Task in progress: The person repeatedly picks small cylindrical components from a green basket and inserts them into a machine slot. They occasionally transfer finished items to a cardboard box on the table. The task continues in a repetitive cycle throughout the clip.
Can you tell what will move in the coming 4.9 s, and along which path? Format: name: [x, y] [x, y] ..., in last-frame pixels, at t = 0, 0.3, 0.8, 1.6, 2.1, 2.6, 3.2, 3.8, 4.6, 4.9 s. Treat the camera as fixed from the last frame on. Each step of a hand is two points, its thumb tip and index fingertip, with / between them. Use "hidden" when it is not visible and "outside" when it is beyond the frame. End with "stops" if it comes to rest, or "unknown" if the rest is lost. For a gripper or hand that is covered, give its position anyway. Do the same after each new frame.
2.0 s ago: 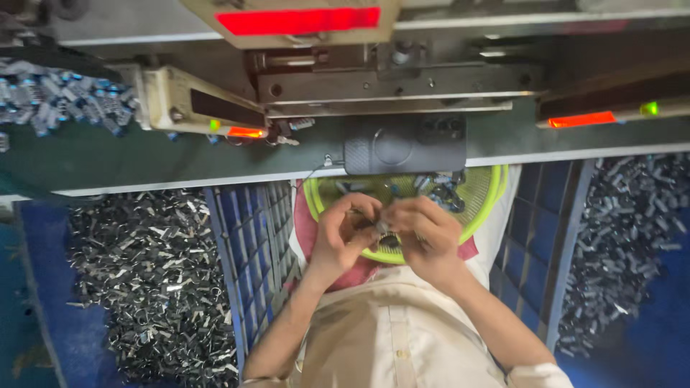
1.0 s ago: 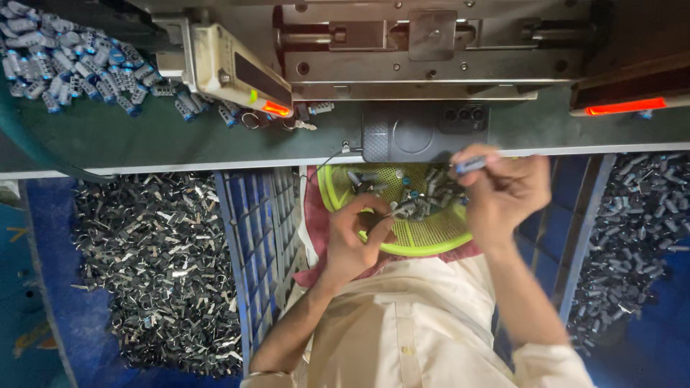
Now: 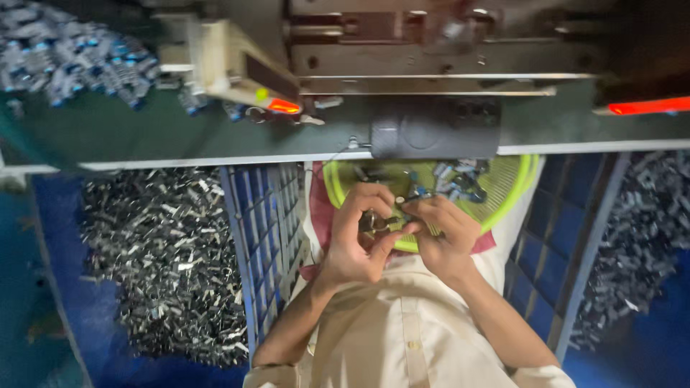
grey lock cylinder with blue cap: [408, 213] [419, 207] [496, 130] [450, 25] [450, 25] hidden hidden hidden hidden hidden
grey lock cylinder with blue cap: hidden hidden hidden [404, 218] [419, 213] [439, 20] [428, 36] [428, 36] hidden hidden
grey lock cylinder with blue cap: hidden hidden hidden hidden hidden hidden hidden [434, 222] [460, 23] [441, 35]
bunch of black-headed keys: [372, 223] [398, 222] [366, 220] [366, 229] [382, 221] hidden hidden hidden hidden hidden
black-headed key: hidden hidden hidden hidden hidden hidden [405, 205] [402, 223] [354, 230] [368, 231]
left hand: [393, 233]/[381, 218] [388, 218]/[402, 212] [398, 232]/[388, 216] [396, 245]/[381, 235] [403, 226]/[396, 215] [386, 196]/[393, 174] [413, 212]/[411, 202] [423, 226]/[417, 212] [339, 223]/[356, 220] [391, 224]/[396, 225]
right hand: [406, 219]/[408, 206] [423, 210]/[433, 194] [492, 115]/[540, 119] [396, 218]/[392, 204] [418, 213]/[440, 201] [472, 38]/[483, 39] [461, 157]/[473, 179] [434, 227]/[455, 221] [488, 36]/[485, 26] [464, 42]/[458, 29]

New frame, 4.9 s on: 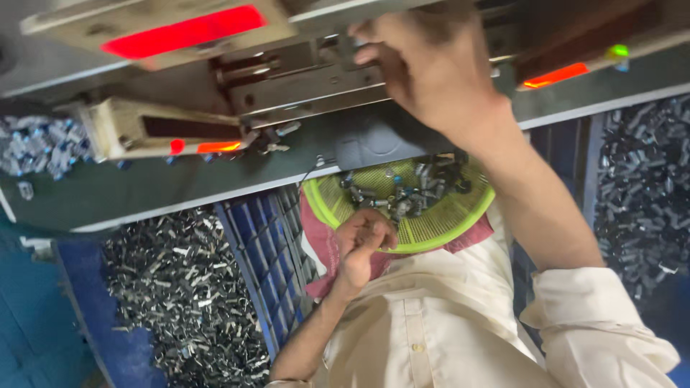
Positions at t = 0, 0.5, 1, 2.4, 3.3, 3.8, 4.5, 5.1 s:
grey lock cylinder with blue cap: hidden [407, 233] [411, 194] [376, 43] hidden hidden hidden hidden
grey lock cylinder with blue cap: hidden hidden hidden [404, 212] [374, 53] [365, 37] [365, 37] hidden
grey lock cylinder with blue cap: hidden hidden hidden hidden hidden hidden [393, 204] [379, 29]
black-headed key: [354, 238] [377, 236] hidden hidden hidden hidden hidden hidden
black-headed key: hidden hidden hidden [378, 215] [368, 241] [355, 232] [362, 220] hidden
left hand: [377, 227]/[385, 227] [391, 238]/[381, 219] [357, 234]/[354, 224] [391, 227]/[374, 194] [356, 228]/[376, 232] [364, 227]/[377, 230] [373, 224]/[367, 218] [289, 235]/[322, 227]
right hand: [385, 46]/[368, 38] [410, 227]/[412, 221] [408, 199]/[423, 187] [399, 212]/[403, 204] [399, 54]/[400, 46] [401, 160]/[407, 153] [392, 206]/[412, 187] [382, 16]/[397, 22]

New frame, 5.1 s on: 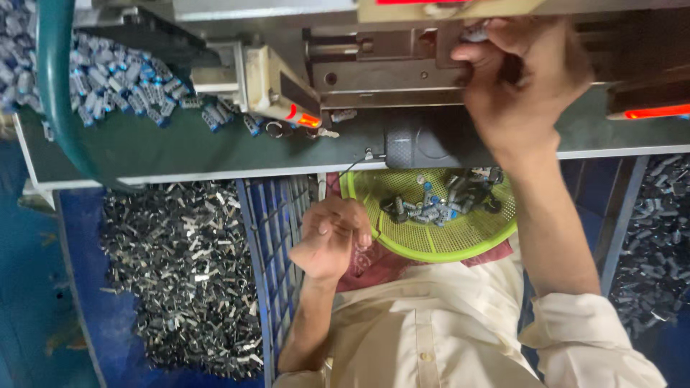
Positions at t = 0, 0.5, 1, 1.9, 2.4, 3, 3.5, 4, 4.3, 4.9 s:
grey lock cylinder with blue cap: [474, 34] [459, 41] [459, 41] hidden hidden hidden hidden hidden hidden hidden
grey lock cylinder with blue cap: hidden hidden hidden [456, 228] [486, 33] hidden hidden [482, 31] stops
grey lock cylinder with blue cap: hidden hidden hidden hidden hidden hidden hidden hidden [409, 69] [397, 77]
black-headed key: hidden hidden hidden [435, 242] [372, 7] hidden hidden hidden [367, 84] [356, 100]
left hand: [323, 226]/[354, 223] [399, 226]/[402, 202] [418, 222]/[428, 202] [425, 245]/[430, 242] [388, 12]/outside outside outside outside [401, 78]/[395, 66] [366, 89]/[384, 74]
right hand: [473, 22]/[492, 31] [428, 228]/[418, 215] [427, 227]/[438, 193] [439, 228]/[452, 216] [447, 74]/[456, 42] [455, 203]/[456, 200] [458, 222]/[457, 219] [445, 227]/[440, 229] [446, 232]/[438, 230] [418, 255]/[409, 249]

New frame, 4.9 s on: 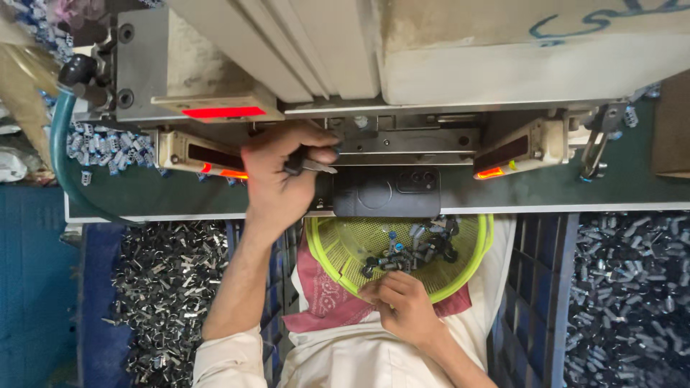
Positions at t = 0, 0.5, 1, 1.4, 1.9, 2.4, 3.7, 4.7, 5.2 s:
grey lock cylinder with blue cap: [336, 148] [343, 174] [351, 204] [357, 229] [368, 234] [373, 237] [394, 282] [386, 297] [397, 295]
black-headed key: [304, 164] [311, 180] [319, 198] [326, 214] [329, 223] [331, 231] [121, 156] hidden hidden
left hand: [314, 156]/[323, 146] [332, 165]/[333, 148] [338, 186]/[331, 169] [339, 223]/[345, 224] [347, 232]/[361, 228] [365, 242]/[368, 235] [121, 122]/[106, 106] [365, 305]/[355, 308] [316, 317]/[308, 308]
right hand: [382, 304]/[371, 297] [388, 295]/[378, 288] [383, 307]/[370, 294] [381, 304]/[369, 292] [382, 303]/[371, 292] [391, 287]/[377, 275] [392, 275]/[395, 264] [395, 293]/[388, 282] [399, 290]/[397, 278]

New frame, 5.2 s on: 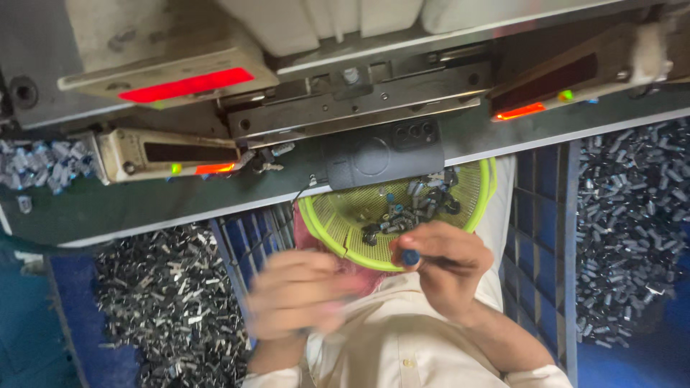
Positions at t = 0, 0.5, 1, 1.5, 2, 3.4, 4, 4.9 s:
grey lock cylinder with blue cap: [410, 257] outside hidden hidden hidden hidden hidden hidden
grey lock cylinder with blue cap: hidden hidden hidden hidden [390, 222] [416, 187] [338, 66] [349, 73]
left hand: [335, 300]/[325, 293] [60, 139]/[51, 135] [69, 129]/[63, 120] [69, 141]/[65, 130] [141, 148]/[124, 150] [248, 329]/[242, 281] [443, 166]/[432, 158] [383, 228]/[390, 191]
right hand: [409, 250]/[407, 240] outside [467, 193]/[486, 195] [411, 214]/[418, 213] [401, 223]/[407, 218] [406, 190]/[426, 176] [370, 77]/[348, 60] [409, 211]/[405, 186]

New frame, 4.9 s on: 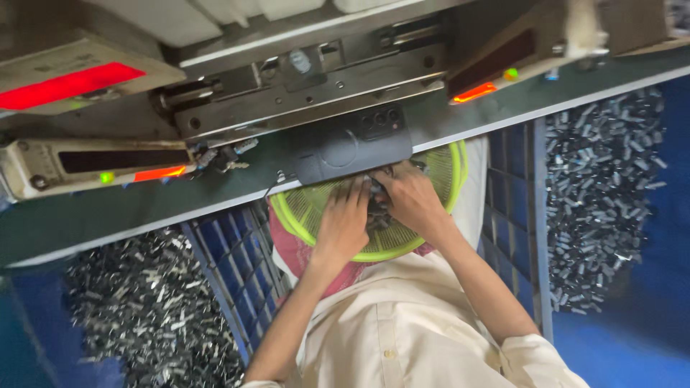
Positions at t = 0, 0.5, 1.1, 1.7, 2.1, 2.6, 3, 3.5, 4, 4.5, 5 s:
grey lock cylinder with blue cap: hidden [384, 206] [383, 219] [409, 198] [377, 95] [326, 56] [333, 54] [333, 54] hidden hidden hidden
grey lock cylinder with blue cap: hidden hidden hidden hidden hidden hidden [373, 217] [389, 205] [318, 44] [310, 58] [310, 58]
black-headed key: hidden [367, 215] [348, 225] [350, 230] [344, 234] [322, 242] [334, 227] [215, 343] hidden hidden hidden
left hand: [359, 218]/[363, 181] [390, 221]/[376, 193] [366, 224]/[354, 214] [349, 242]/[338, 237] [342, 243]/[340, 225] [344, 239]/[336, 232] [347, 228]/[337, 215] [240, 318]/[220, 300] [367, 214]/[356, 206] [374, 221]/[378, 207] [368, 228]/[372, 209]
right hand: [383, 200]/[377, 175] [385, 209]/[387, 193] [388, 216]/[391, 206] [404, 202]/[405, 185] [369, 105]/[364, 97] [356, 93]/[330, 86] [376, 216]/[381, 203] [389, 192]/[396, 187] [337, 49]/[320, 41] [385, 192]/[375, 190] [388, 224]/[396, 205]

